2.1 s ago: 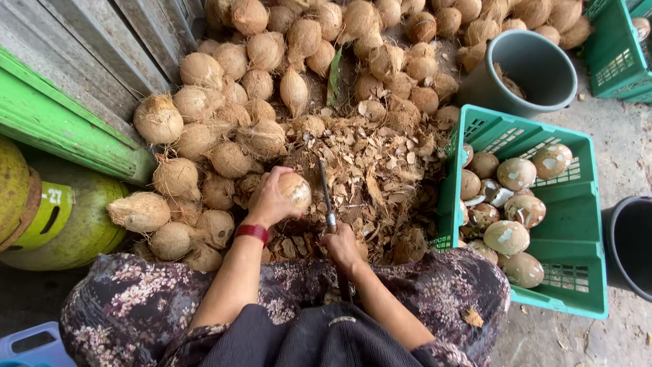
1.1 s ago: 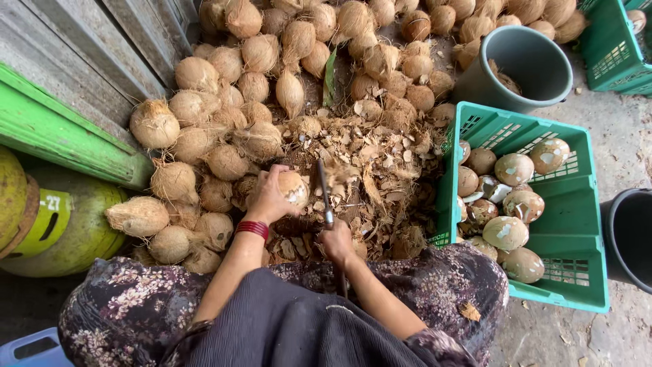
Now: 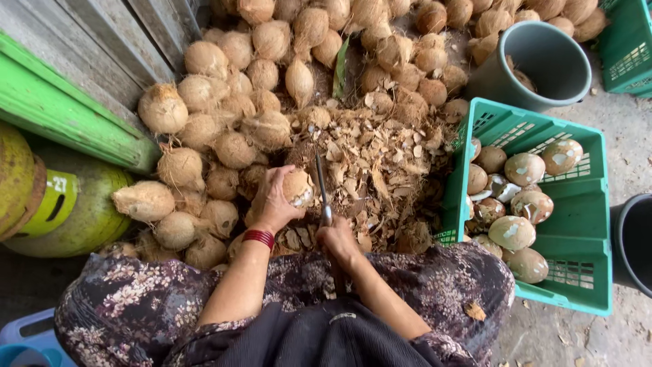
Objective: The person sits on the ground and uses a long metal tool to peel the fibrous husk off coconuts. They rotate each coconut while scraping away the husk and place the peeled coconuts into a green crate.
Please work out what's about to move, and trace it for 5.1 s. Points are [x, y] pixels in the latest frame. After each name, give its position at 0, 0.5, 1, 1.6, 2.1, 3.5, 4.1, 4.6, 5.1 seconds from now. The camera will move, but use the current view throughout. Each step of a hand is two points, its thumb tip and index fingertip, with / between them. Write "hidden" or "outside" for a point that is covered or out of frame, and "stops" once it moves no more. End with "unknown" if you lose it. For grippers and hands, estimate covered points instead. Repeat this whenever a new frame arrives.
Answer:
long metal machete: [324, 199] [330, 200] [324, 211] [320, 211] [307, 205] [311, 191] [317, 195] [316, 206] [323, 187]
left hand: [306, 213]/[291, 169] [306, 216]/[295, 172] [307, 213]/[291, 171] [298, 217]/[263, 183] [298, 210]/[283, 173] [303, 211]/[285, 171] [300, 214]/[290, 170] stops

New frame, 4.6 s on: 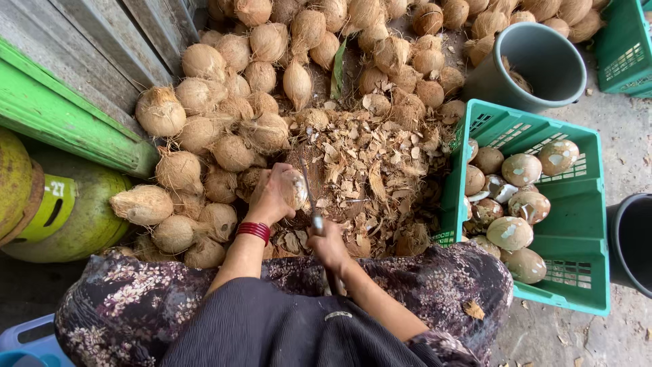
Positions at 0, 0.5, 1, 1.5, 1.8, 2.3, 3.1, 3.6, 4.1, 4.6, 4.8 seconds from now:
long metal machete: [313, 206] [319, 188] [321, 206] [312, 208] [310, 199] [314, 204] [318, 199] [306, 203] [313, 195] [313, 192] [313, 204]
left hand: [296, 217]/[290, 171] [299, 215]/[288, 172] [303, 212]/[270, 174] [304, 213]/[281, 169] [302, 213]/[279, 171] [301, 221]/[285, 171] stops

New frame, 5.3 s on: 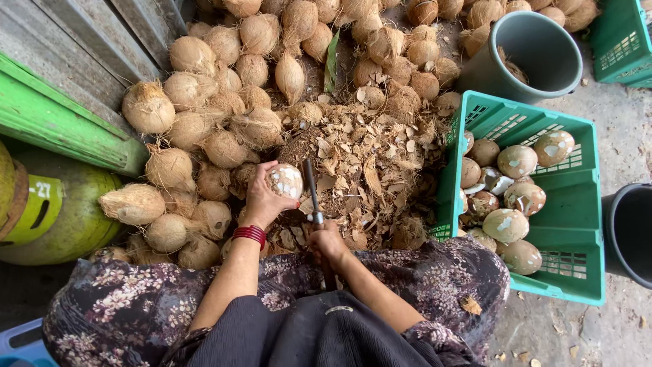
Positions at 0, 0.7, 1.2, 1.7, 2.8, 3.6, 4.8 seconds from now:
long metal machete: [315, 204] [324, 194] [321, 202] [304, 199] [304, 182] [322, 196] [323, 200]
left hand: [298, 207]/[275, 166] [299, 206]/[284, 166] [301, 201]/[279, 162] [305, 206]/[292, 165] [302, 204]/[284, 162] [306, 206]/[294, 165] [302, 200]/[281, 162]
right hand: [309, 239]/[312, 235] [317, 230]/[320, 225] [310, 235]/[314, 232] [325, 233]/[316, 222] [315, 229]/[313, 224] [312, 235]/[317, 231] [312, 232]/[315, 229]

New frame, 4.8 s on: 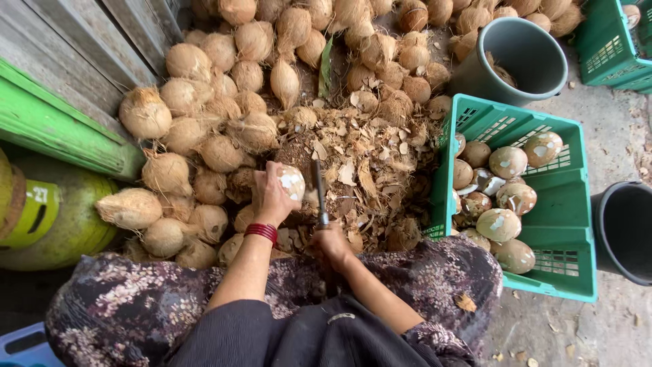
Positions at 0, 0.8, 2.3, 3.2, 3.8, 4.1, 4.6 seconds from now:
long metal machete: [321, 204] [319, 205] [315, 206] [307, 180] [314, 197] [328, 181] [319, 206]
left hand: [300, 205]/[279, 167] [301, 211]/[289, 175] [297, 210]/[284, 168] [300, 211]/[281, 173] [301, 203]/[282, 173] [308, 203]/[294, 164] [301, 212]/[263, 175]
right hand: [310, 236]/[313, 233] [323, 240]/[322, 237] [313, 239]/[313, 235] [315, 234]/[317, 231] [309, 236]/[313, 232] [320, 227]/[327, 225] [317, 244]/[319, 240]

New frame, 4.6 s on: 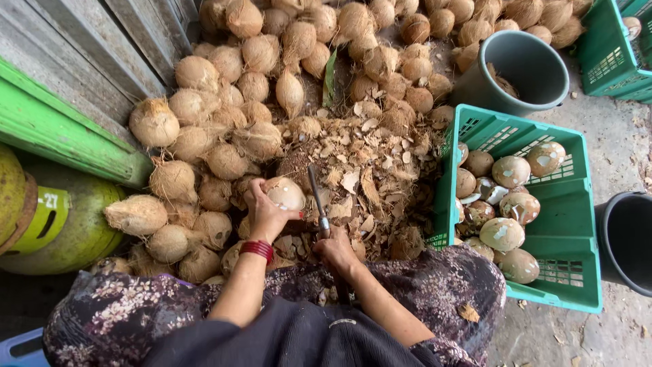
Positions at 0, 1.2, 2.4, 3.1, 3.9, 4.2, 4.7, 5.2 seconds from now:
long metal machete: [320, 210] [314, 211] [320, 209] [320, 203] [303, 197] [313, 204] [308, 203] [317, 189]
left hand: [302, 216]/[264, 179] [291, 226]/[281, 177] [299, 211]/[286, 175] [297, 215]/[281, 174] [283, 221]/[278, 179] [283, 221]/[277, 177] [290, 218]/[280, 176] [303, 217]/[290, 180]
right hand: [318, 248]/[321, 244] [313, 246]/[316, 242] [318, 243]/[317, 240] [320, 241]/[322, 239] [309, 234]/[312, 234] [315, 241]/[317, 238] [307, 243]/[309, 238] [317, 237]/[321, 237]

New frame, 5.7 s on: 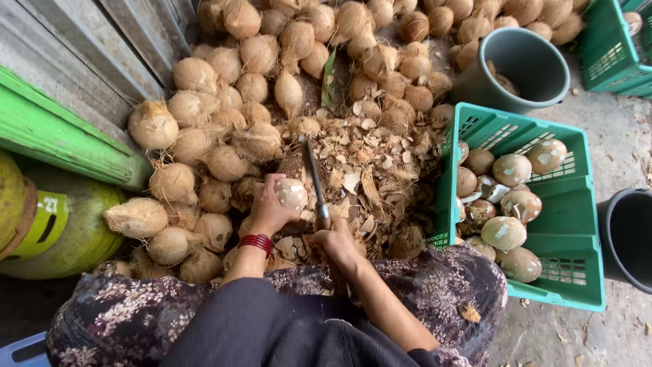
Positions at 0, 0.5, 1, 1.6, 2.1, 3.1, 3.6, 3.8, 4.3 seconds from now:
partly shelled coconut: [288, 196] [279, 197] [274, 200] [278, 199] [271, 201] [273, 203] [272, 206] stops
long metal machete: [318, 192] [311, 209] [312, 195] [300, 210] [303, 222] [302, 214] [302, 216] [295, 209] [304, 217]
left hand: [297, 219]/[281, 178] [290, 219]/[274, 181] [290, 216]/[267, 182] [285, 219]/[266, 183] [287, 220]/[255, 185] [291, 224]/[261, 186] [279, 232]/[269, 185] [289, 226]/[268, 184] [283, 226]/[266, 189]
right hand: [313, 240]/[319, 235] [305, 247]/[308, 244] [305, 237]/[309, 237] [305, 242]/[301, 237] [308, 258]/[309, 251] [297, 251]/[300, 246] [308, 246]/[303, 244] [304, 248]/[305, 245] [304, 253]/[306, 250]

